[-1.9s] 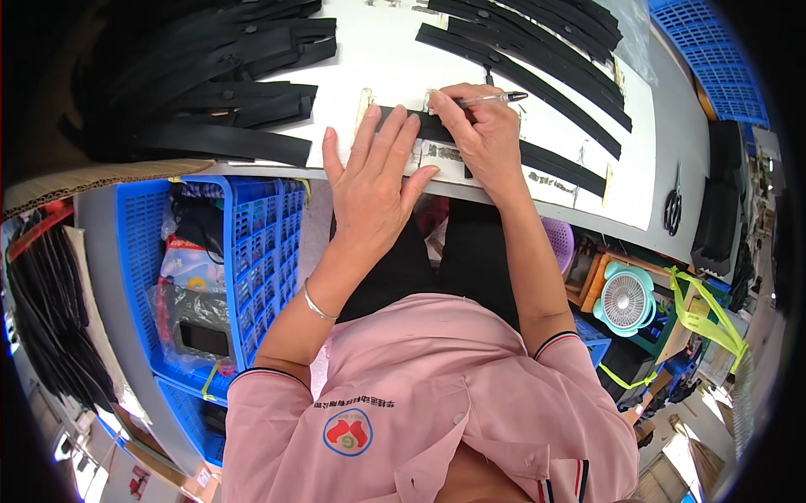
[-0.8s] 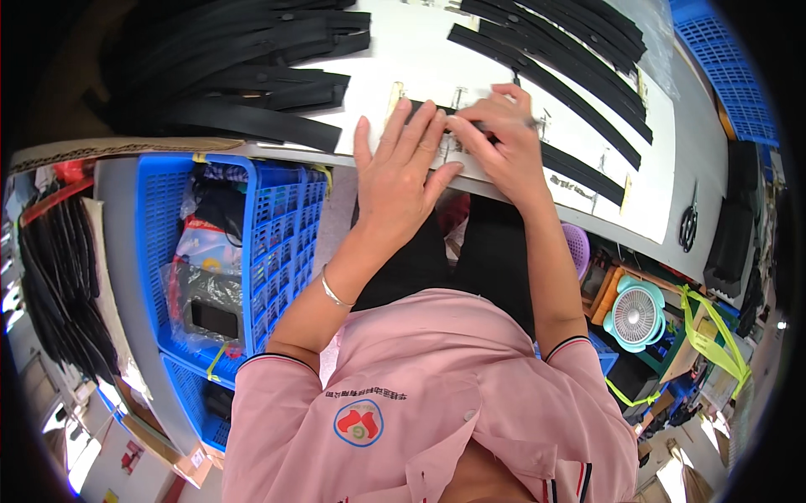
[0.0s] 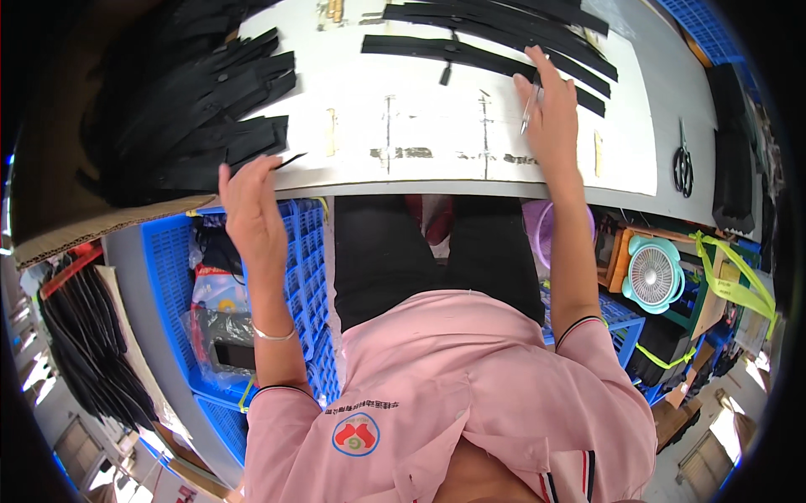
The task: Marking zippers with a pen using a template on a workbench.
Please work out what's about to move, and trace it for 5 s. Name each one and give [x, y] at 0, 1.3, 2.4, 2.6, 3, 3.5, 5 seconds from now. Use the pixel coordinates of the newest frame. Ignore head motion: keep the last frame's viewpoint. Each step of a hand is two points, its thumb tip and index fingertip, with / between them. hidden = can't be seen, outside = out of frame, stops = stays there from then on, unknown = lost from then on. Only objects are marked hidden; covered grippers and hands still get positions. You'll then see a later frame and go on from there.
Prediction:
clear marking pen: [529, 108] [611, 140] [588, 133] [584, 135] [595, 142] [546, 114] [536, 122]
black zipper: [195, 176] [485, 132] [477, 134] [475, 135] [484, 134] [479, 134] [470, 133]
left hand: [272, 174]/[279, 161] [495, 159]/[500, 127] unknown
right hand: [516, 84]/[525, 56] [579, 117]/[568, 110] [559, 125]/[552, 136] [556, 129]/[549, 137] [565, 132]/[557, 146] [500, 108]/[494, 110] [492, 117]/[485, 126]

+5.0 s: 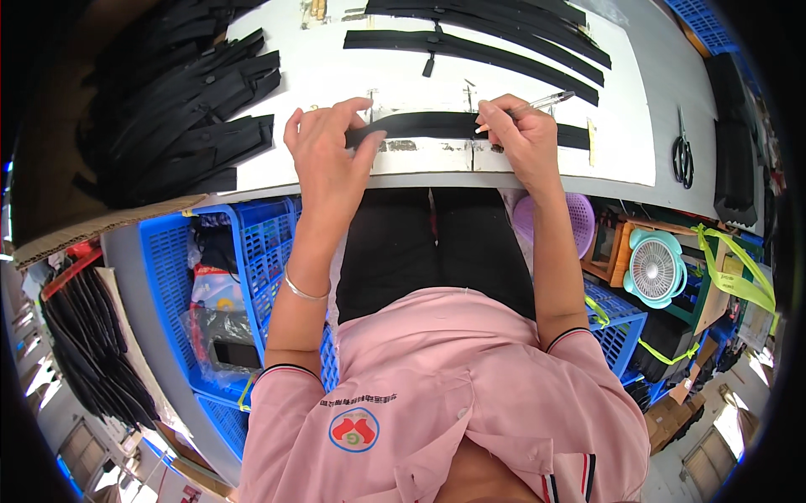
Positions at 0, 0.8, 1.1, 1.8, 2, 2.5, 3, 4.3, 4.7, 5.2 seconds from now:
clear marking pen: [526, 111] [532, 110] [521, 102] [412, 85] [408, 90] [404, 101] [451, 131] [565, 202] [612, 189] [584, 133]
black zipper: [456, 123] [458, 123] [458, 121] [466, 122] [468, 123] [468, 123] [466, 120] [486, 63] stops
black zipper: hidden hidden hidden hidden hidden hidden hidden [462, 128] [479, 128] [464, 130]
left hand: [369, 136]/[369, 98] [400, 176]/[373, 129] [399, 173]/[369, 126] unknown
right hand: [481, 107]/[474, 117] [485, 106]/[480, 116] [464, 96]/[461, 105] [369, 99]/[381, 98] [368, 102]/[379, 99] [366, 125]/[374, 125] [401, 132]/[401, 119] [546, 173]/[565, 149] [578, 140]/[581, 124] [550, 123]/[548, 127]

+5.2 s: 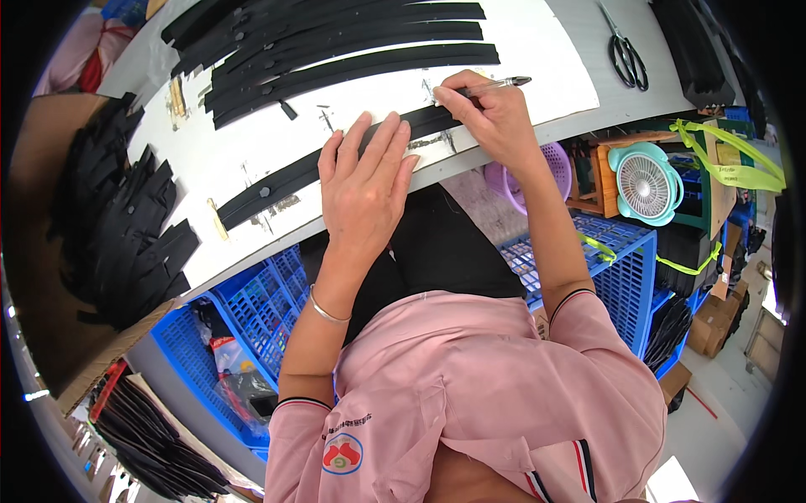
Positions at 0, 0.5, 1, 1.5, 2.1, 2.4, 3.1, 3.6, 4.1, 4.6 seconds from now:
clear marking pen: [485, 87] [486, 94] [489, 94] [493, 89] [386, 102] [395, 113] [403, 105] [404, 103] [407, 101] [336, 108]
black zipper: [346, 152] [346, 150] [346, 148] [358, 143] hidden hidden [354, 142] [352, 141] [359, 139] [361, 136]
right hand: [437, 96]/[443, 98] [445, 107]/[449, 112] [444, 107]/[446, 113] [435, 97]/[434, 104] [341, 122]/[349, 122] [347, 133]/[359, 137] [359, 127]/[361, 135] [359, 125]/[360, 133] [362, 121]/[366, 129] [281, 142]/[288, 143]

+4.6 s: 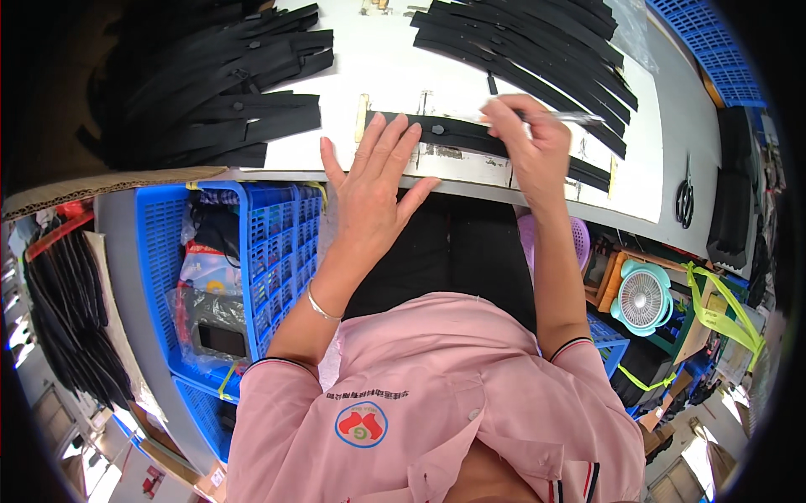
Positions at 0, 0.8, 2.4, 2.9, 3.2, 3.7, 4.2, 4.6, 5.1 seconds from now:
clear marking pen: [549, 117] [461, 102] [567, 151] [532, 233] [580, 234] [620, 177] [603, 169] [603, 171] [616, 173]
black zipper: [499, 141] [499, 146] [525, 80] [528, 87] stops
black zipper: hidden hidden [213, 116] [432, 136] [495, 144] [502, 145] [500, 142] [503, 143] [507, 144]
left hand: [431, 181]/[415, 131] [438, 184]/[417, 132] [282, 110]/[281, 104] [524, 159]/[532, 147] [527, 185]/[541, 163] stops
right hand: [488, 104]/[483, 108] [420, 107]/[427, 110] [552, 125]/[554, 100] [528, 196]/[541, 170] [574, 198]/[596, 176] [590, 156]/[590, 150] [581, 153]/[577, 152] [579, 162]/[574, 169] [586, 161]/[578, 168]

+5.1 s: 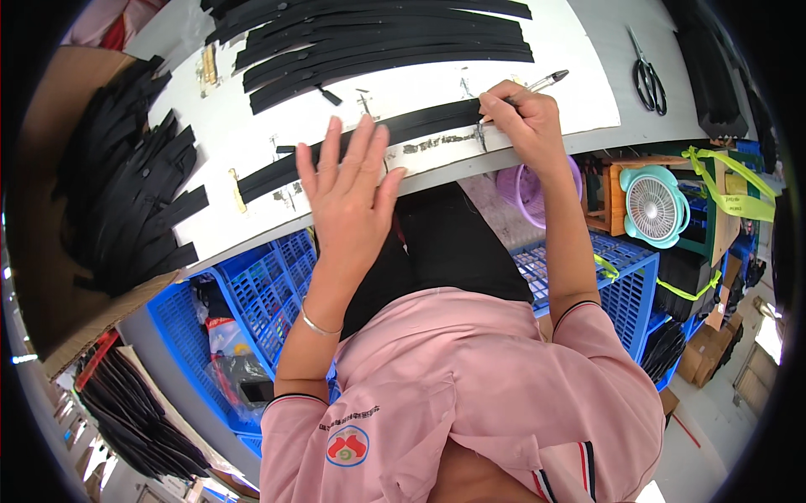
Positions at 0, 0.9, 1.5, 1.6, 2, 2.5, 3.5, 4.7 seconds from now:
clear marking pen: [526, 93] [414, 96] [415, 109] [418, 104] [433, 94] [436, 91] [311, 124] [432, 140]
black zipper: [378, 135] [378, 136] [376, 133] [375, 133] [377, 131] [378, 130] [381, 129] [380, 91]
left hand: [394, 171]/[388, 132] [382, 173]/[367, 138] [383, 172]/[368, 137] [382, 173]/[363, 135] [338, 172]/[285, 135] [316, 198]/[280, 170] [321, 195]/[286, 169] [199, 210]/[189, 190]
right hand: [480, 100]/[480, 111] [372, 110]/[386, 118] [376, 129]/[385, 129] [380, 126]/[387, 128] [387, 113]/[387, 120] [390, 108]/[390, 117] [277, 154]/[287, 152] [411, 121]/[387, 95]

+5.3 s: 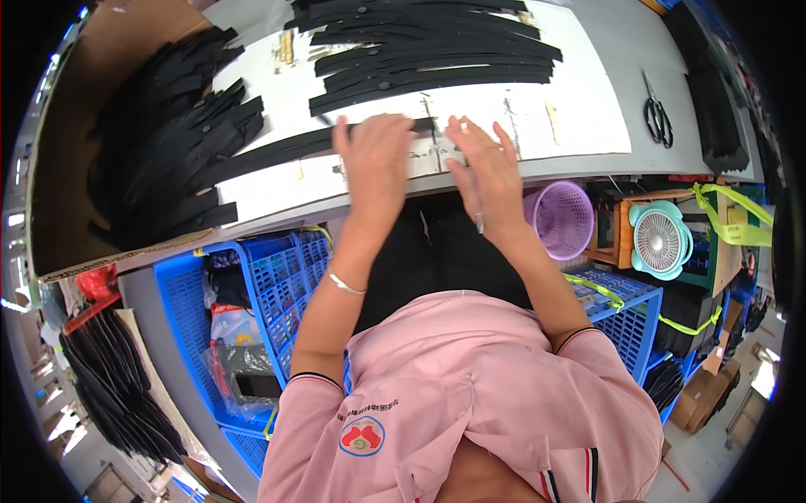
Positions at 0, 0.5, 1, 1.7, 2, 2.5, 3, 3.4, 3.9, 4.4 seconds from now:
clear marking pen: [475, 195] [540, 180] [541, 186] [538, 187] [539, 188] [534, 193] [557, 189] [549, 126] stops
black zipper: [309, 141] [412, 133] [423, 124] [421, 128] [390, 78] stops
black zipper: [309, 150] [412, 138] [427, 133] [435, 148] [437, 149] [441, 138] [438, 135] [428, 137] stops
left hand: [405, 136]/[405, 121] [417, 154]/[408, 120] [433, 133]/[429, 116] [445, 128]/[439, 120] [410, 84]/[410, 72] [486, 164]/[495, 135] [491, 139]/[492, 132] stops
right hand: [453, 159]/[453, 128] [520, 151]/[529, 125] [524, 154]/[531, 130] [522, 159]/[527, 139] [522, 159]/[527, 139] [518, 161]/[524, 141] [535, 149]/[538, 128] [515, 116]/[514, 120] [514, 116]/[514, 123] [511, 126]/[511, 132]

